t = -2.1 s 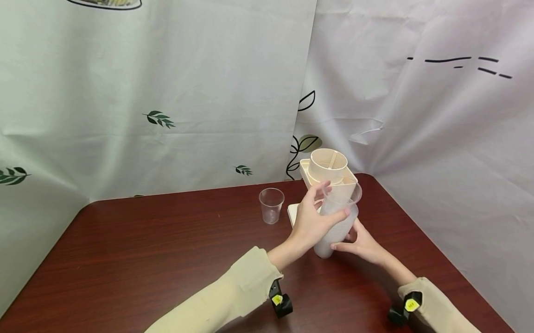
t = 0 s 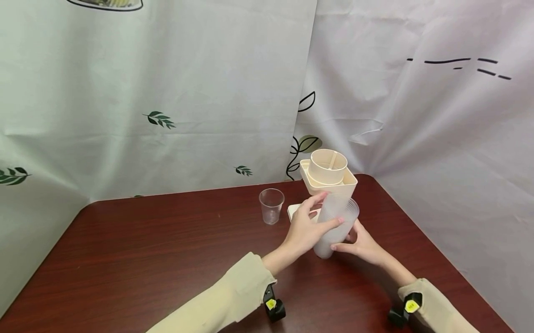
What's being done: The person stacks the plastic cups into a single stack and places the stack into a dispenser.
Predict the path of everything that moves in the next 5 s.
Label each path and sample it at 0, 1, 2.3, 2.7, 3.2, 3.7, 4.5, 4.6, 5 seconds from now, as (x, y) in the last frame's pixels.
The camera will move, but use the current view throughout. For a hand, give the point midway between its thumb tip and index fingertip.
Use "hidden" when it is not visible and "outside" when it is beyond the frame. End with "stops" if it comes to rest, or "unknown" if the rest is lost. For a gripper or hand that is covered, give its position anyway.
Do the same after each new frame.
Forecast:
clear plastic cup: (271, 206) (271, 206) (271, 205) (271, 205) (279, 200) (299, 196) (322, 190) (325, 189) (336, 187)
left hand: (333, 206) (269, 194) (268, 204) (268, 201) (278, 195) (301, 191) (322, 181) (325, 178) (332, 178)

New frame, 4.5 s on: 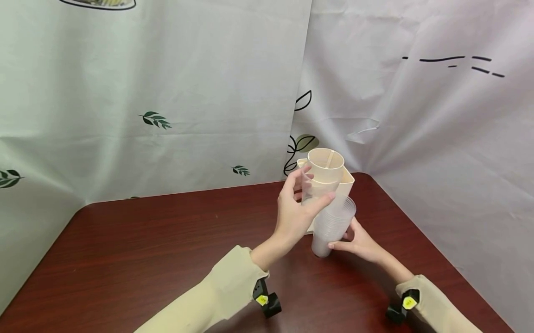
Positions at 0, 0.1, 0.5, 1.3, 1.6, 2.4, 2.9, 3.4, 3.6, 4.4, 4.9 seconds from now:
stack of translucent plastic cups: (332, 226) (332, 226) (332, 227) (331, 228) (332, 228) (333, 227) (333, 223) (332, 222) (331, 222) (339, 201) (346, 160)
clear plastic cup: (319, 189) (322, 188) (332, 186) (338, 189) (338, 197) (336, 211) hidden hidden hidden hidden hidden
left hand: (319, 180) (321, 177) (329, 177) (336, 184) (337, 190) (332, 202) (328, 215) (322, 229) (322, 230) (325, 210) (328, 170)

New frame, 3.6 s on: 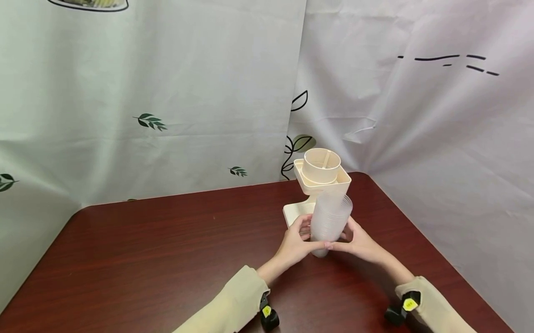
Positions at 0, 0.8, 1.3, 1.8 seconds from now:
stack of translucent plastic cups: (329, 222) (336, 202) (342, 161) (340, 117)
left hand: (319, 230) (322, 210) (325, 171) (321, 128)
right hand: (327, 229) (337, 211) (346, 176) (341, 131)

